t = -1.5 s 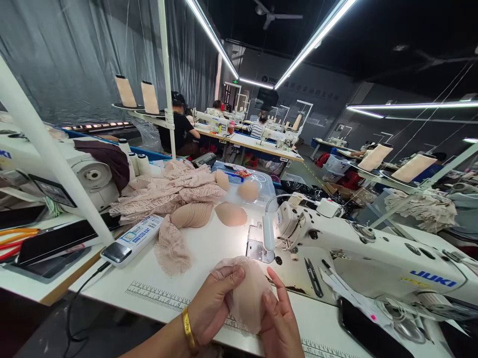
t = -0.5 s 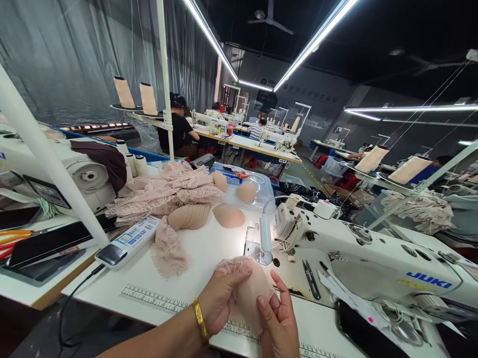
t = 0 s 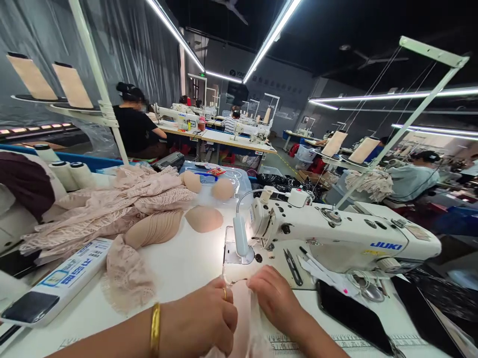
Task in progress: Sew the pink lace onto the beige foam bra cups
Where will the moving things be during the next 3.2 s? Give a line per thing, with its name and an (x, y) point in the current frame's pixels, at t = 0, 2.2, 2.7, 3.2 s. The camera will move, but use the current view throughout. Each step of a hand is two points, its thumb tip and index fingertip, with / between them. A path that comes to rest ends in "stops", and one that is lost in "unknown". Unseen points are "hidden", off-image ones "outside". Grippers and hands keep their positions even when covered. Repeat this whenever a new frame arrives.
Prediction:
pink lace bra cup piece: (243, 320) (244, 290) (245, 280) (246, 275)
left hand: (225, 350)/(223, 352) (227, 279)/(232, 282) (227, 272)/(234, 269) (229, 272)/(237, 269)
right hand: (252, 288)/(244, 287) (260, 274)/(252, 284) (265, 264)/(255, 267) (266, 258)/(259, 260)

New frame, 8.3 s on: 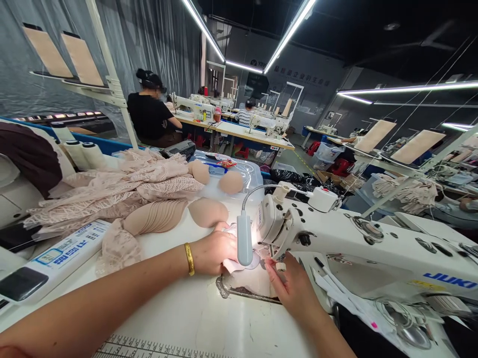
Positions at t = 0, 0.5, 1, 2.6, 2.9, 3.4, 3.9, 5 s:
pink lace bra cup piece: (238, 259) (238, 259) (238, 257) (230, 235) (230, 229) stops
pink lace bra cup piece: (119, 249) (119, 249) (119, 249) (119, 249) (119, 249) (119, 249) (119, 249) (192, 297)
right hand: (271, 266)/(265, 266) (273, 264)/(268, 265) (274, 264)/(269, 265) (259, 273)/(250, 268) (259, 271)/(251, 264) (256, 287)/(250, 274) (210, 319)/(201, 315) (197, 305)/(202, 275)

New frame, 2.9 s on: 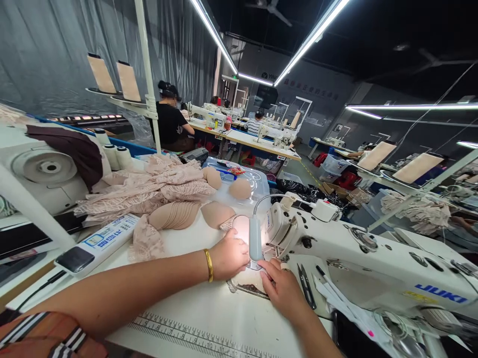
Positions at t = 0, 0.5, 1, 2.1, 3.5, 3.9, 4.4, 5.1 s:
pink lace bra cup piece: (148, 242) (148, 242) (148, 242) (208, 284) (216, 305) (215, 321) (224, 254) (231, 268)
left hand: (246, 266)/(245, 264) (145, 275)/(163, 254) (170, 268)/(180, 271) (192, 282)/(202, 275) (201, 261)/(195, 264) (221, 309)/(237, 275) (209, 264)/(206, 272) (229, 278)/(226, 275)
right hand: (264, 271)/(256, 264) (261, 284)/(256, 273) (225, 301)/(214, 301) (216, 287)/(218, 265) (247, 267)/(239, 267) (228, 293)/(227, 279) (242, 278)/(227, 269) (253, 278)/(241, 280)

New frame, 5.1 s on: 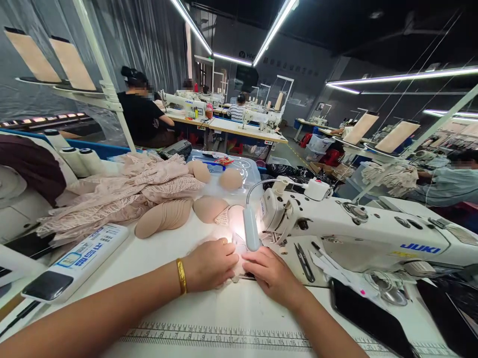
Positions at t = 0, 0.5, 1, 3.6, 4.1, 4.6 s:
pink lace bra cup piece: (230, 261) (230, 263) (232, 261) hidden hidden (229, 314)
left hand: (230, 271)/(226, 269) (236, 267)/(234, 271) (238, 270)/(241, 269) unknown

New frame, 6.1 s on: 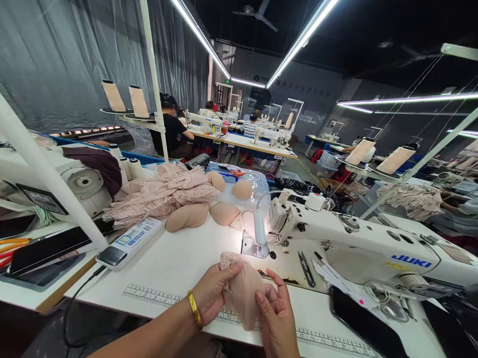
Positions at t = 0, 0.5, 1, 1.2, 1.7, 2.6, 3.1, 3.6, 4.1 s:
pink lace bra cup piece: (243, 291) (245, 289) (255, 280) (252, 276) (253, 289) (262, 273) (234, 277) (237, 286) (236, 289)
left hand: (245, 262)/(246, 267) (252, 265)/(250, 268) (233, 294)/(227, 290) (236, 286)/(234, 280) (244, 284)/(240, 283) (255, 272)/(254, 273) (228, 250)/(233, 254) unknown
right hand: (260, 288)/(267, 271) (259, 290)/(266, 270) (259, 273)/(254, 276) (261, 255)/(258, 264) (269, 258)/(257, 259) (270, 263)/(260, 259) (246, 290)/(249, 267) (249, 304)/(257, 278) (247, 310)/(253, 285)

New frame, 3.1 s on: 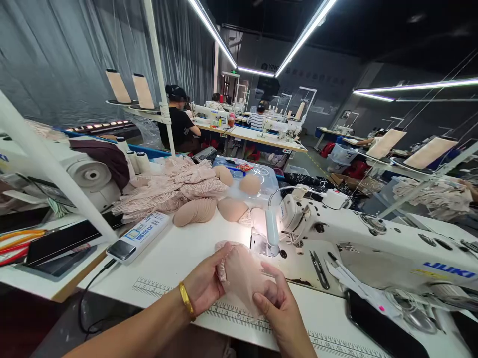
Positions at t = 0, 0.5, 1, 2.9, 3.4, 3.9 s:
pink lace bra cup piece: (243, 276) (247, 285) (246, 289) (260, 289) (266, 285) (267, 283)
right hand: (257, 292)/(259, 266) (260, 306)/(267, 277) (257, 312)/(263, 284) (277, 255)/(268, 262) unknown

